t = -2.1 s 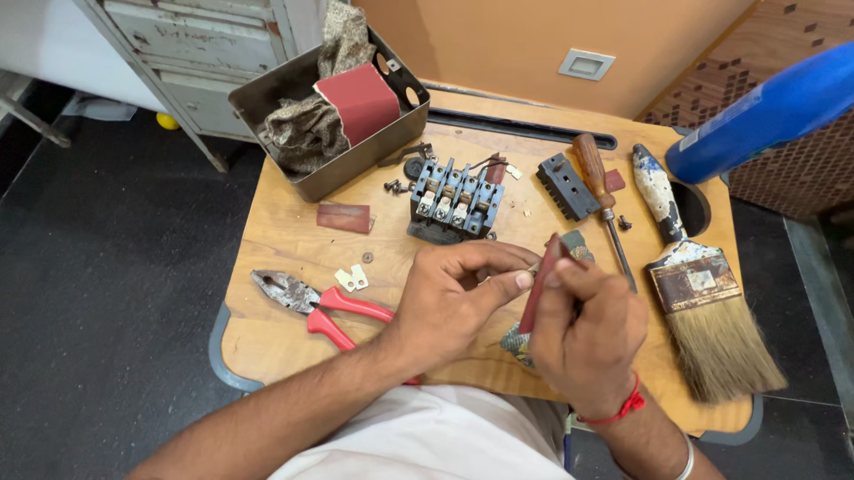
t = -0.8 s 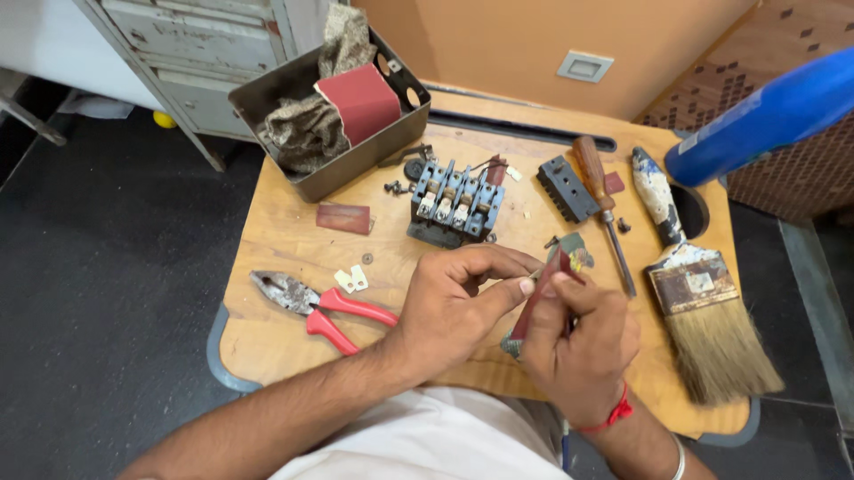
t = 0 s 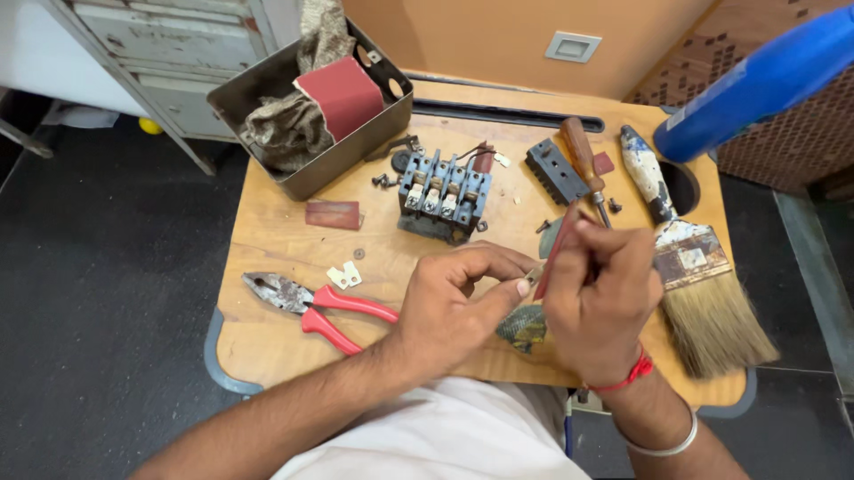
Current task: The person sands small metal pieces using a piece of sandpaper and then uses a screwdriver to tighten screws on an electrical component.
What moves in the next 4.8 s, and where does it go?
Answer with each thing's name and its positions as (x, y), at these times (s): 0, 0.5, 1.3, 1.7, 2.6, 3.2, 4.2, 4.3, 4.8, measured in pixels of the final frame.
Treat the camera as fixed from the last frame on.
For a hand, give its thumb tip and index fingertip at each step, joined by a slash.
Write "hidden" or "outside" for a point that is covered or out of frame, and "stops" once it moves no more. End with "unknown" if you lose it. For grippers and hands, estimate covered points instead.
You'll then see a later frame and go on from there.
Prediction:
folded red sandpaper piece: (558, 251) (621, 239) (546, 273) (541, 283) (535, 288) (537, 265) (519, 271) (529, 252) (522, 260)
small metal contact strip: (532, 276) (529, 268) (536, 262) (537, 260) (526, 249) hidden hidden hidden (511, 259)
left hand: (520, 287)/(525, 285) (508, 281)/(517, 276) (521, 275)/(531, 269) (522, 275)/(534, 265) (519, 264)/(526, 266) (519, 276)/(529, 266) (503, 279)/(510, 275) (510, 282)/(520, 277) (499, 267)/(506, 269)
right hand: (574, 238)/(588, 239) (637, 210)/(647, 219) (564, 262)/(580, 267) (562, 273)/(578, 270) (551, 275)/(564, 276) (546, 247)/(563, 247) (520, 266)/(532, 267) (530, 243)/(550, 240) (527, 250)/(541, 251)

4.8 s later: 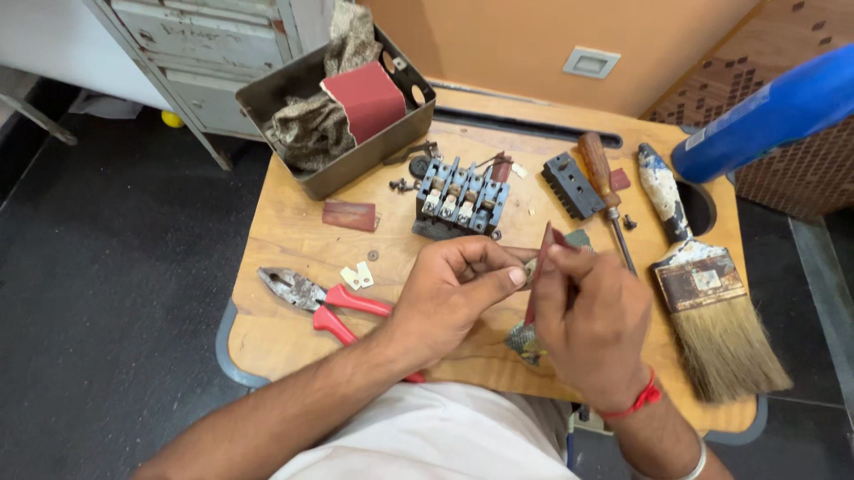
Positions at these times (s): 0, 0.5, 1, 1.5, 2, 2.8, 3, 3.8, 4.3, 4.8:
folded red sandpaper piece: (542, 269) (558, 263) (557, 260) (564, 256) (569, 257) (544, 281) (572, 255) (560, 246) (508, 237) (508, 237)
small metal contact strip: (530, 268) (541, 270) (540, 268) (540, 266) (543, 266) (534, 264) (540, 267) (523, 266) (382, 186) (329, 118)
dirty patterned rag: (314, 117) (314, 117) (314, 117) (314, 117) (314, 117) (314, 117) (314, 117) (314, 117) (314, 117) (358, 110)
left hand: (518, 275)/(524, 277) (527, 279)/(535, 277) (526, 270)/(532, 276) (527, 272)/(533, 276) (526, 272)/(531, 279) (522, 264)/(521, 274) (523, 264)/(522, 272) (500, 264)/(509, 265) (360, 193)/(367, 192) (314, 123)/(309, 121)
right hand: (546, 259)/(561, 261) (563, 252)/(584, 253) (564, 250)/(580, 252) (566, 251)/(583, 256) (572, 248)/(587, 256) (545, 262)/(562, 287) (563, 247)/(583, 270) (551, 251)/(569, 211) (514, 182)/(521, 149) (395, 64)/(390, 29)

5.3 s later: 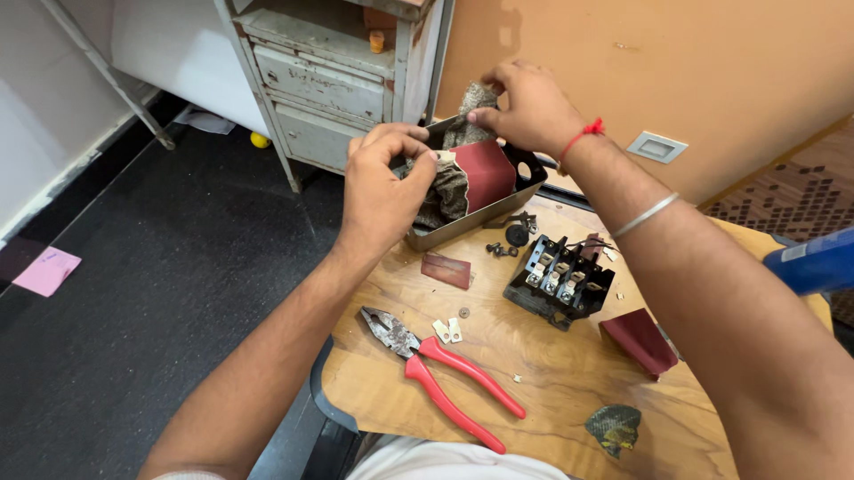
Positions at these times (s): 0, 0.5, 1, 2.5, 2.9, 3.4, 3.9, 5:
small metal contact strip: (442, 157) (442, 132) hidden hidden hidden hidden (476, 135) hidden
dirty patterned rag: (454, 147) (458, 137) (463, 154) (488, 149) (479, 137) (468, 128) (453, 145) (427, 170)
large red sandpaper sheet: (484, 172) (471, 187) (471, 195) (508, 179) (496, 175) (492, 170) (482, 175) (467, 178)
left hand: (429, 158)/(425, 157) (439, 145)/(441, 144) (456, 138)/(461, 137) (501, 137)/(487, 130) (484, 135)/(475, 125) (482, 132)/(465, 128) (470, 134)/(460, 145) (547, 317)/(564, 222)
right hand: (472, 110)/(491, 74) (475, 122)/(467, 129) (466, 147)/(460, 130) (500, 121)/(489, 106) (496, 123)/(497, 106) (488, 115)/(481, 91) (484, 113)/(482, 94) (631, 240)/(631, 223)

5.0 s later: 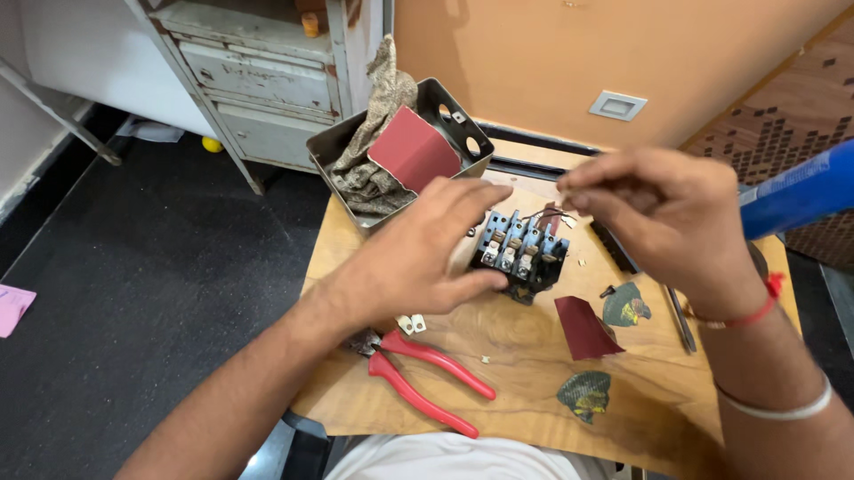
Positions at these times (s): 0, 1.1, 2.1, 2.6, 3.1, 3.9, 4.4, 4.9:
small metal contact strip: hidden (570, 290) (555, 273) (553, 272) (552, 271) (555, 273) (554, 274) (563, 279)
black and blue electrical contactor: (520, 255) (526, 262) (524, 278) (522, 278) (523, 277) (523, 277) (525, 278) (531, 278)
left hand: (500, 285)/(506, 184) (547, 312)/(503, 208) (525, 324)/(497, 263) (523, 325)/(496, 261) (523, 324)/(493, 261) (524, 323)/(496, 261) (525, 325)/(497, 260) (534, 326)/(560, 280)
right hand: (579, 196)/(577, 178) (580, 281)/(573, 266) (580, 276)/(615, 272) (572, 272)/(619, 275) (573, 279)/(616, 278) (574, 280)/(626, 293) (572, 279)/(621, 290) (574, 279)/(619, 296)

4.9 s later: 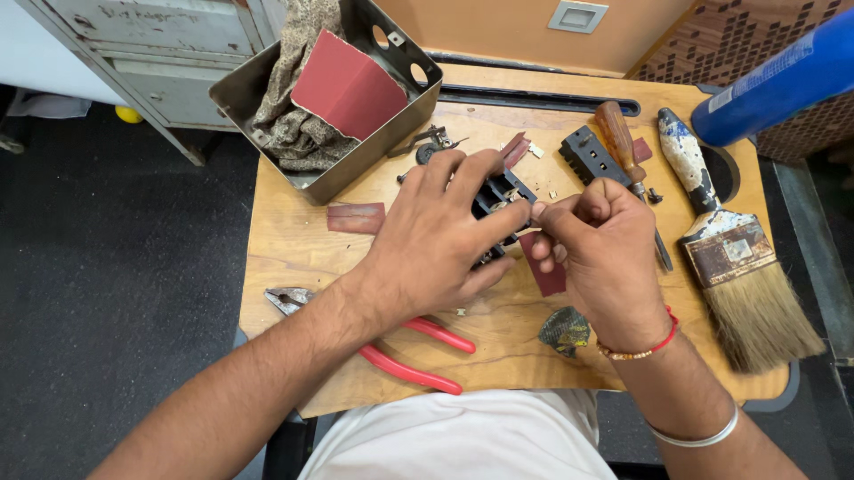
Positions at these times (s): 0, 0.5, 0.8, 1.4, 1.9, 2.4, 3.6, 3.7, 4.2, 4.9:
small metal contact strip: (528, 208) (529, 209) hidden hidden hidden (508, 207) stops
black and blue electrical contactor: (495, 213) (497, 214) (496, 215) (499, 215) (501, 215) (486, 209) (477, 209) (477, 209) (475, 210) (481, 199)
amber-handled screwdriver: (635, 175) (635, 175) (635, 175) (635, 175) (635, 175) (637, 178) (689, 141) (703, 134) (662, 136) (637, 268)
left hand: (505, 264)/(526, 210) (511, 257)/(519, 209) (504, 259)/(517, 208) (505, 258)/(514, 207) (505, 255)/(519, 201) (492, 249)/(493, 160) (492, 255)/(494, 185) (492, 255)/(499, 192) (484, 253)/(497, 192) (507, 232)/(501, 181)
right hand: (541, 207)/(591, 217) (538, 208)/(591, 212) (540, 207)/(592, 210) (538, 209)/(589, 212) (537, 207)/(588, 199) (644, 225)/(670, 200) (635, 159)/(679, 121) (640, 153)/(702, 106) (601, 152)/(657, 105) (588, 254)/(645, 240)

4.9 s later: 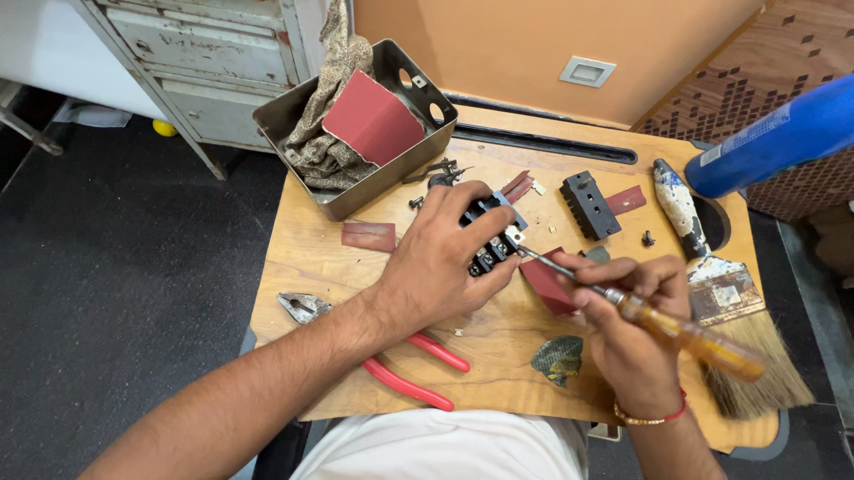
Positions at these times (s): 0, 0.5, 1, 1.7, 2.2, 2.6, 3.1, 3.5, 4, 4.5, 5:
small metal contact strip: (514, 236) hidden hidden hidden hidden (468, 199) hidden hidden hidden hidden (464, 223)
black and blue electrical contactor: (491, 233) (492, 234) (494, 225) (474, 238) stops
amber-handled screwdriver: (627, 305) (616, 261) (609, 249) (646, 225) (617, 165) stops
left hand: (512, 264)/(510, 219) (508, 267)/(509, 224) (511, 239)/(512, 221) (441, 217)/(442, 205) (439, 212)/(450, 197) (450, 203)/(460, 188) (449, 191)/(444, 168) (463, 200)/(454, 165) (459, 206)/(452, 169) (458, 205)/(449, 170) (461, 205)/(458, 198)
right hand: (585, 291)/(637, 282) (574, 252)/(624, 240) (566, 246)/(611, 227) (636, 230)/(654, 221) (578, 209)/(577, 191) (487, 207)/(485, 196) (499, 200)/(497, 190) (544, 204)/(542, 198) (536, 215)/(537, 207) (558, 200)/(556, 191) (621, 212)/(651, 191)

